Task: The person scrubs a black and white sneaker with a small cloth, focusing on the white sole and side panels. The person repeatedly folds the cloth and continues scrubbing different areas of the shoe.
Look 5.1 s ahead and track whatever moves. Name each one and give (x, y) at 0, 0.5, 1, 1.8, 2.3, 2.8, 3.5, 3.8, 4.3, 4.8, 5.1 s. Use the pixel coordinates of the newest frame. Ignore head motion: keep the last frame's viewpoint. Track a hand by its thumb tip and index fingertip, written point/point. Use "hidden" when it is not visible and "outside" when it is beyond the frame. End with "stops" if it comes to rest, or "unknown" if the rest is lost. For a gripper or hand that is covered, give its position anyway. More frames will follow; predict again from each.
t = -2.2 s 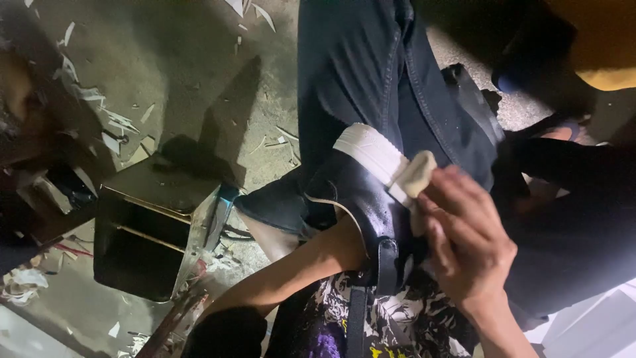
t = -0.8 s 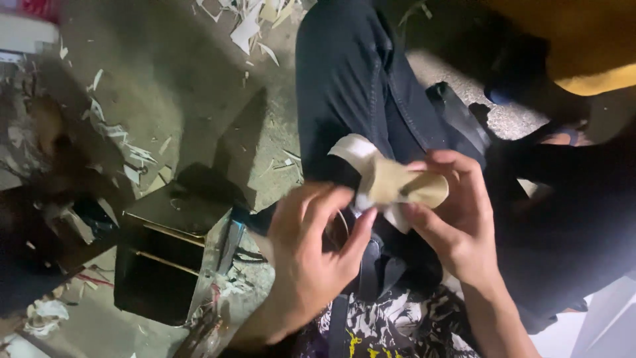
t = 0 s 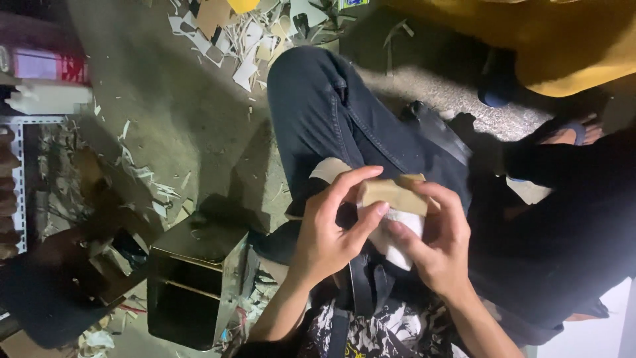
black sneaker with white sole: (376, 251) (376, 251) (376, 251) (376, 251) (376, 251) (376, 251) (376, 251) (376, 251) (341, 220) (339, 222) (351, 222)
small beige cloth: (393, 196) (406, 194) (383, 177) (392, 187) (384, 188) (376, 191) (376, 197) (392, 210) (341, 223) (312, 203) (355, 252)
left hand: (384, 208)/(378, 173) (390, 205)/(397, 195) (365, 187)/(368, 178) (373, 186)/(378, 179) (370, 196)/(367, 175) (373, 212)/(367, 198) (361, 203)/(359, 193) (341, 251)/(297, 234) (372, 261)/(354, 214) stops
right hand: (396, 223)/(418, 185) (415, 194)/(408, 192) (406, 180)/(393, 175) (405, 188)/(395, 186) (391, 203)/(388, 184) (391, 205)/(390, 179) (380, 211)/(370, 188) (395, 220)/(399, 216) (357, 225)/(354, 225) (344, 202)/(324, 197) (382, 245)/(365, 239)

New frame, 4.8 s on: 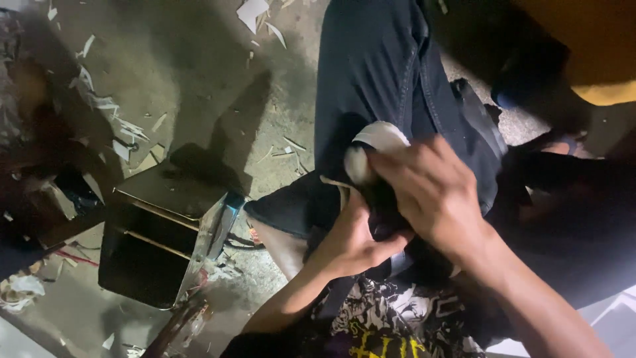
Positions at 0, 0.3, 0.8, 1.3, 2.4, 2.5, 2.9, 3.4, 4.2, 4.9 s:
black sneaker with white sole: (378, 191) (390, 194) (414, 208) (564, 215) (606, 249) (602, 245) (592, 247) (589, 243) stops
small beige cloth: (358, 164) (391, 225) (480, 227) (586, 272) outside outside (635, 294) outside outside outside
left hand: (409, 234)/(393, 182) (403, 235)/(391, 185) (419, 242)/(406, 180) (554, 285)/(572, 236) (606, 318)/(587, 321) (608, 315)/(602, 320) (608, 327)/(584, 325) (593, 316)/(593, 307) (600, 313)/(598, 321) (601, 302)/(584, 307)
right hand: (398, 169)/(375, 159) (422, 223)/(405, 213) (500, 239)/(499, 235) (607, 285)/(615, 278) outside outside outside outside outside outside

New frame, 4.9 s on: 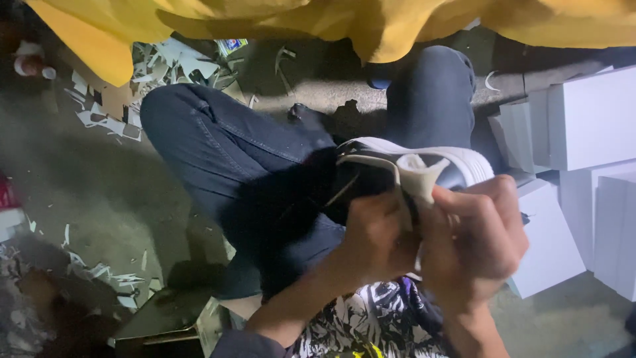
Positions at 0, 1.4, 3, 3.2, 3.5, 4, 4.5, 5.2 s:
black sneaker with white sole: (393, 181) (401, 216) (395, 210) (395, 209) (395, 209) (399, 212) (402, 215) (396, 209)
small beige cloth: (420, 177) (436, 219) (428, 196) (427, 189) (432, 190) (433, 188) (443, 200) (435, 205)
left hand: (420, 222)/(409, 234) (422, 252)/(419, 246) (418, 259)/(422, 262) (422, 270)/(425, 272) (424, 258)/(427, 256) (423, 267)/(423, 265) (427, 264)/(429, 257) (414, 259)/(416, 257)
right hand: (430, 195)/(436, 202) (443, 237)/(452, 261) (435, 215)/(448, 226) (441, 210)/(452, 225) (447, 211)/(456, 224) (446, 210)/(454, 230) (447, 216)/(456, 228) (443, 216)/(453, 234)

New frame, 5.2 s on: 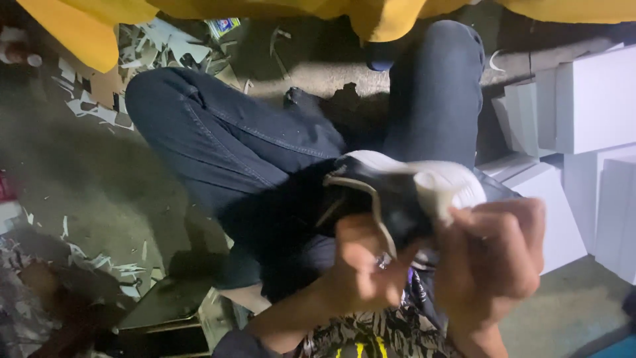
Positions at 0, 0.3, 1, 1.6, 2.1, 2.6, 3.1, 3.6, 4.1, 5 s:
black sneaker with white sole: (397, 199) (397, 204) (375, 185) (385, 215) (389, 214) (387, 208) (387, 206) (393, 202) (391, 206) (392, 201)
small beige cloth: (439, 194) (432, 192) (415, 219) (455, 234) (425, 222) (413, 223) (413, 208) (413, 233) (425, 194) (420, 221)
left hand: (417, 251)/(419, 249) (415, 271)/(412, 271) (379, 199)/(369, 211) (411, 277)/(406, 245) (410, 257)/(421, 249) (419, 256)/(429, 242) (423, 253)/(430, 245) (427, 245)/(428, 227) (428, 249)/(429, 219) (422, 255)/(430, 236)
right hand: (448, 206)/(459, 224) (444, 210)/(457, 223) (416, 228)/(431, 232) (471, 246)/(469, 236) (437, 230)/(440, 236) (435, 222)/(433, 227) (440, 217)/(438, 222) (443, 223)/(434, 232) (446, 205)/(448, 211) (438, 232)/(437, 248)

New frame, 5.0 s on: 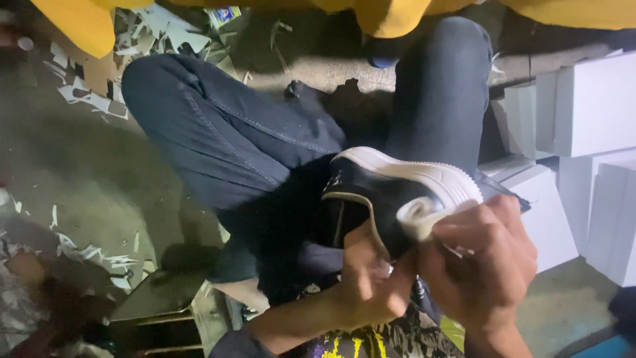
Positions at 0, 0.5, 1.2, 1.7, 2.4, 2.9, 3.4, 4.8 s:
black sneaker with white sole: (393, 199) (394, 202) (393, 201) (394, 209) (390, 211) (391, 230) (389, 208) (331, 232)
small beige cloth: (422, 218) (444, 209) (443, 199) (429, 218) (442, 210) (528, 240) (439, 216) (338, 288)
left hand: (421, 252)/(429, 234) (427, 248)/(439, 224) (425, 246)/(439, 235) (416, 244)/(430, 229) (419, 252)/(416, 261) (417, 285)/(418, 233) (418, 255)/(423, 258) (336, 330)/(328, 327)
right hand: (440, 229)/(439, 244) (444, 219)/(455, 237) (443, 213)/(459, 241) (436, 229)/(457, 249) (446, 221)/(465, 242) (550, 267)/(547, 257) (437, 224)/(453, 253) (337, 313)/(360, 322)

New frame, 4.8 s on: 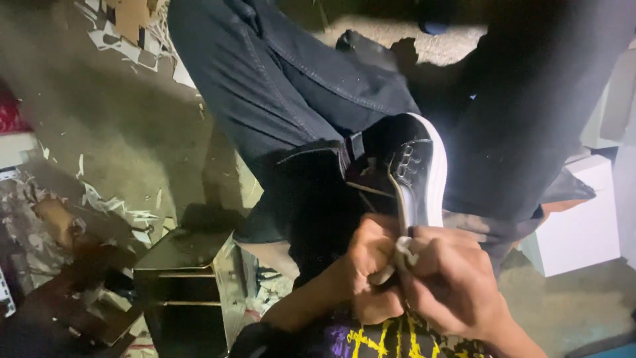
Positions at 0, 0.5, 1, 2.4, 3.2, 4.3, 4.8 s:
black sneaker with white sole: (402, 189) (410, 184) (410, 189) (426, 201) (446, 189) (444, 192) (431, 222)
small beige cloth: (405, 250) (412, 235) (415, 265) (421, 244) (424, 225) (414, 237) (569, 205)
left hand: (405, 292)/(390, 289) (404, 291)/(426, 279) (405, 296)/(414, 285) (383, 267)/(371, 257) (418, 237)/(390, 254) (406, 214)/(388, 250) (378, 227)/(355, 254)
right hand: (405, 275)/(430, 288) (412, 252)/(438, 267) (420, 273)/(440, 286) (438, 249)/(436, 251) (420, 243)/(444, 264) (422, 235)/(440, 256) (522, 202)/(546, 191)

